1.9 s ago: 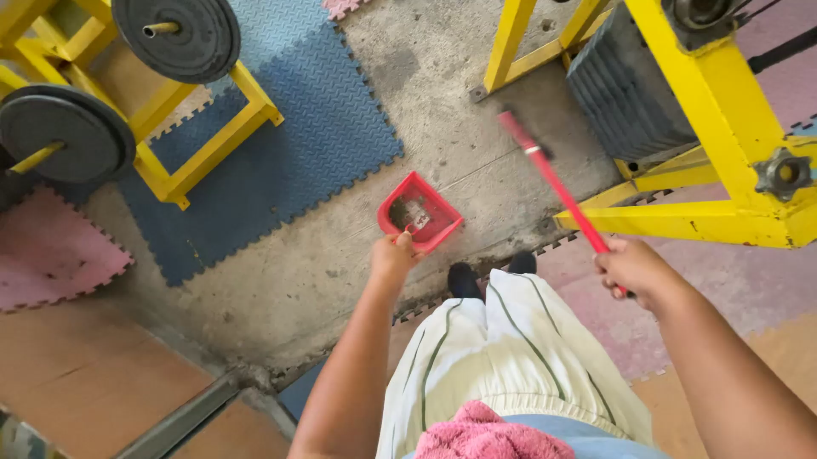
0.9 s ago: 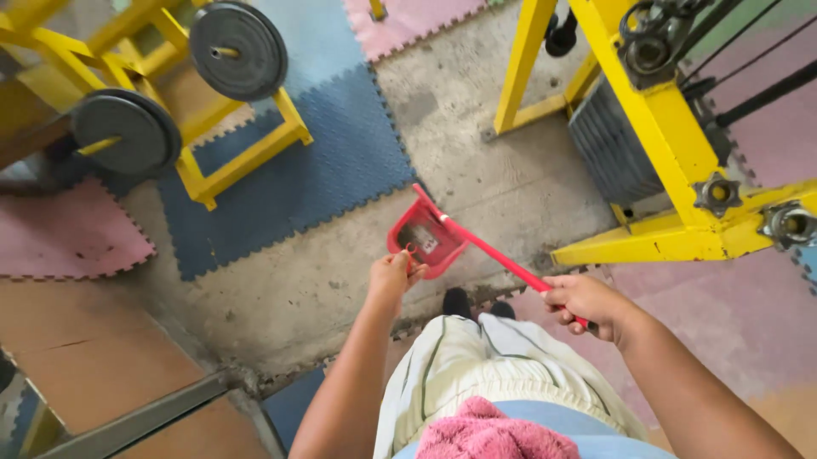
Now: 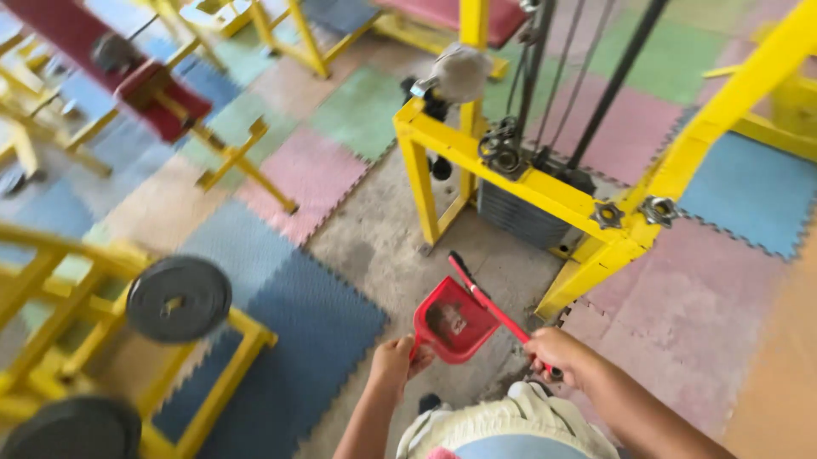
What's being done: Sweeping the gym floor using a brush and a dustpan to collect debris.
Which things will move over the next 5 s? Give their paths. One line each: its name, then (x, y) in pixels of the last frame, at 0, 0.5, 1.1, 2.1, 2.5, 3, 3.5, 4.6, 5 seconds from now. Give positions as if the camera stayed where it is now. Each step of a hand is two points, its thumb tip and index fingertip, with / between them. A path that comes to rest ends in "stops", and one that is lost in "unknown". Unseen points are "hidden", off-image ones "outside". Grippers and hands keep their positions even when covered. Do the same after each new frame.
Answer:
red long-handled dustpan: (453, 321) (440, 326) (461, 329) (414, 340) (400, 348) (411, 354) (414, 362) (416, 364) (399, 366)
red brush with black bristles: (495, 311) (499, 326) (514, 334) (468, 352) (471, 372) (510, 387) (505, 403) (493, 352) (500, 318)
left hand: (408, 335)/(422, 343) (402, 328)/(411, 338) (417, 340)/(430, 348) (380, 340)/(384, 349) (367, 346)/(371, 356) (381, 365)/(386, 377) (384, 381)/(387, 393) (388, 390)/(393, 401) (375, 413)/(380, 420)
right hand: (526, 348)/(529, 354) (519, 377)/(520, 379) (542, 393)/(541, 393) (471, 432)/(473, 429) (456, 458)/(460, 458) outside outside (522, 450)/(518, 444) (519, 374)/(516, 374)

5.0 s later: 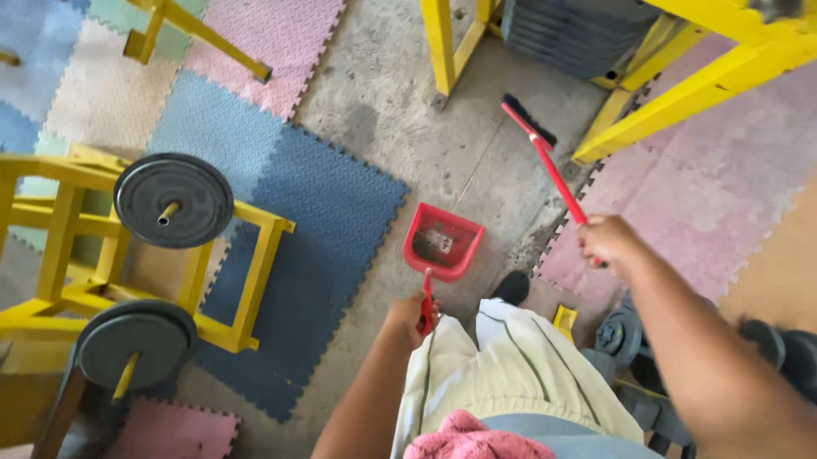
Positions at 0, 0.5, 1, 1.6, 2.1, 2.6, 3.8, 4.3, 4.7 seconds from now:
red long-handled dustpan: (442, 244) (428, 251) (398, 276) (390, 282) (383, 287) (384, 292) (402, 274) (401, 277) (393, 288)
red brush with black bristles: (554, 175) (479, 265) (512, 228) (456, 259) (431, 266) (472, 258) (565, 300) (444, 317) (530, 259)
left hand: (424, 293)/(431, 298) (423, 286)/(433, 294) (389, 311)/(398, 318) (371, 317)/(381, 322) (368, 321)/(378, 323) (372, 335)/(381, 343) (393, 312)/(392, 317) (391, 300)/(395, 307) (361, 312)/(370, 318)
right hand: (578, 234)/(573, 234) (541, 327)/(536, 330) (526, 295)/(524, 295) (520, 323)/(519, 329) (466, 331)/(474, 326) (545, 318)/(539, 312) (548, 356)/(555, 351) (472, 377)/(466, 379) (544, 322)/(543, 323)

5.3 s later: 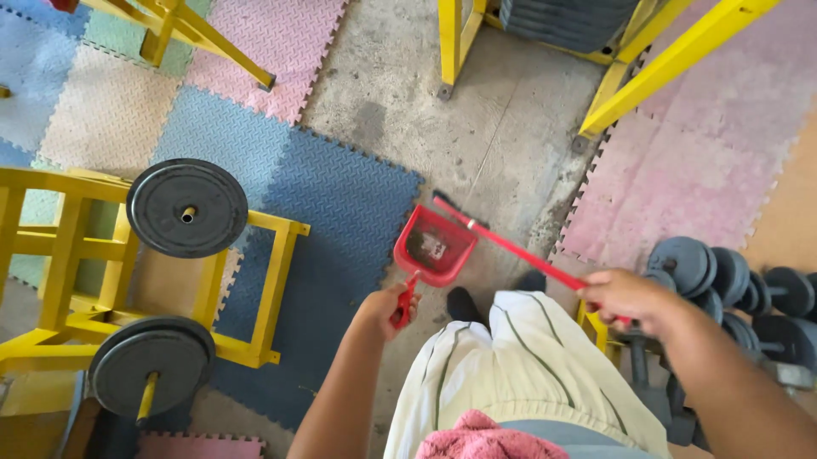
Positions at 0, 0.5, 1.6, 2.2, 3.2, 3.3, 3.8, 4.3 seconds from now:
red long-handled dustpan: (434, 247) (455, 183) (449, 139) (449, 136) (336, 35) (320, 30) (286, 30) (255, 28)
red brush with black bristles: (509, 247) (559, 152) (557, 77) (506, 137) (466, 108) (436, 104) (440, 89) (342, 70)
left hand: (402, 285)/(414, 292) (437, 223)/(446, 224) (441, 164)/(453, 172) (439, 160)/(454, 168) (309, 113)/(322, 122) (296, 109)/(307, 115) (258, 100)/(270, 108) (230, 104)/(244, 111)
right hand: (583, 296)/(572, 292) (613, 210)/(606, 209) (634, 118)/(620, 119) (579, 170)/(569, 167) (460, 165)/(459, 172) (435, 166)/(432, 165) (449, 143)/(449, 141) (383, 114)/(386, 117)

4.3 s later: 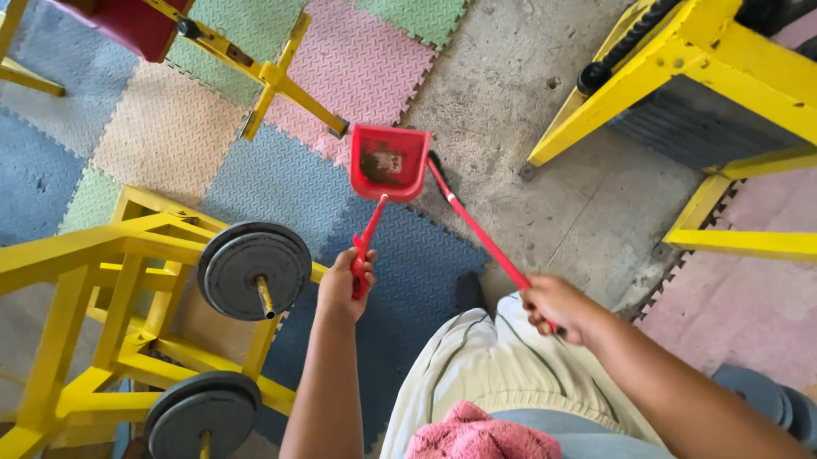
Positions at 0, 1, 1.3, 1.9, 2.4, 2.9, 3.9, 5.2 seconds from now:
red long-handled dustpan: (388, 166) (349, 182) (342, 188) (345, 190) (355, 180) (405, 150) (429, 119) (419, 97)
red brush with black bristles: (477, 231) (501, 162) (447, 182) (444, 159) (485, 124) (457, 110) (544, 66) (505, 80)
left hand: (352, 248)/(362, 250) (325, 273)/(337, 270) (323, 283)/(333, 280) (340, 289)/(349, 288) (353, 278)/(364, 278) (389, 247)/(400, 252) (410, 174)/(420, 180) (411, 116)/(413, 123)
right hand: (521, 295)/(522, 297) (554, 193)/(557, 195) (522, 188)/(523, 193) (521, 176)/(526, 184) (552, 140)/(548, 144) (516, 128)/(514, 133) (573, 121)/(570, 117) (555, 145)/(551, 152)

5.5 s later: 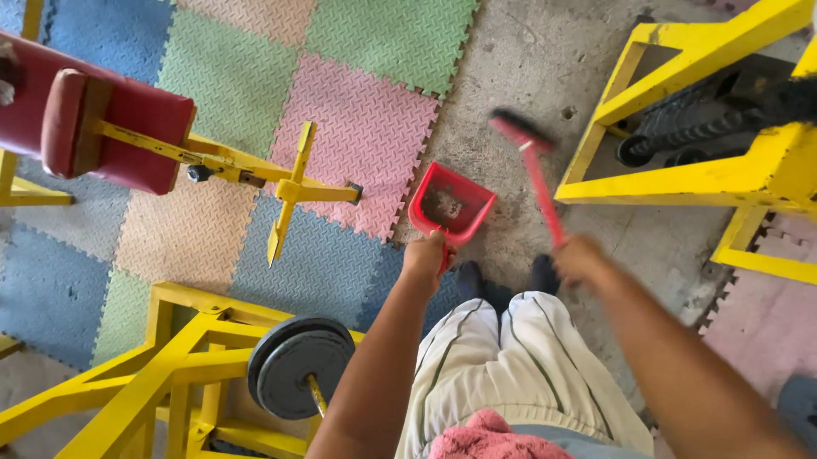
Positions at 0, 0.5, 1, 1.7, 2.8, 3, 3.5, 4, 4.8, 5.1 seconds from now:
red long-handled dustpan: (451, 207) (450, 209) (438, 220) (435, 219) (431, 226) (442, 203) (496, 83) outside outside (573, 17)
red brush with black bristles: (537, 180) (565, 182) (481, 252) (513, 230) (497, 246) (519, 215) (573, 103) (604, 31) (600, 39) (609, 71)
left hand: (442, 231)/(448, 242) (428, 248)/(431, 256) (441, 238)/(441, 242) (433, 253)/(434, 258) (412, 252)/(416, 261) (411, 241)/(418, 245) (453, 148)/(460, 156) (484, 38)/(497, 40) outside outside/(503, 4)
right hand: (554, 255)/(552, 255) (632, 257)/(625, 258) (524, 314)/(516, 316) (551, 295)/(549, 297) (561, 297)/(553, 293) (557, 269)/(558, 278) (575, 168)/(575, 174) (574, 86)/(576, 87) (559, 75)/(553, 74) (559, 109)/(549, 108)

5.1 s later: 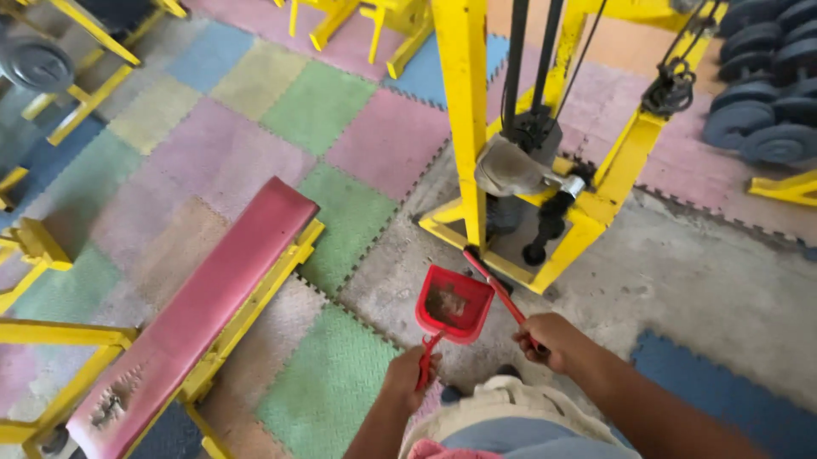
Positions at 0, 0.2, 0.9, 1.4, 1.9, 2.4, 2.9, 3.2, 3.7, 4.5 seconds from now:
red long-handled dustpan: (453, 306) (472, 311) (478, 306) (464, 307) (493, 327) (499, 328) (472, 316) (470, 314) (452, 297) (452, 295)
red brush with black bristles: (500, 292) (520, 304) (527, 318) (510, 363) outside (521, 396) (613, 443) (500, 368) (582, 401) (559, 369)
left hand: (422, 346)/(431, 351) (435, 345)/(445, 350) (430, 321)/(437, 331) (425, 321)/(428, 330) (439, 334)/(438, 343) (447, 339)/(446, 349) (426, 320)/(426, 329) (426, 319)/(426, 326) (410, 314)/(411, 323) (420, 312)/(419, 320)
right hand: (521, 328)/(519, 335) (538, 338)/(536, 345) (523, 366)/(521, 372) (508, 436)/(511, 442) outside (493, 454)/(488, 453) outside (464, 427)/(463, 426) (529, 449)/(535, 454) (537, 440)/(532, 443)

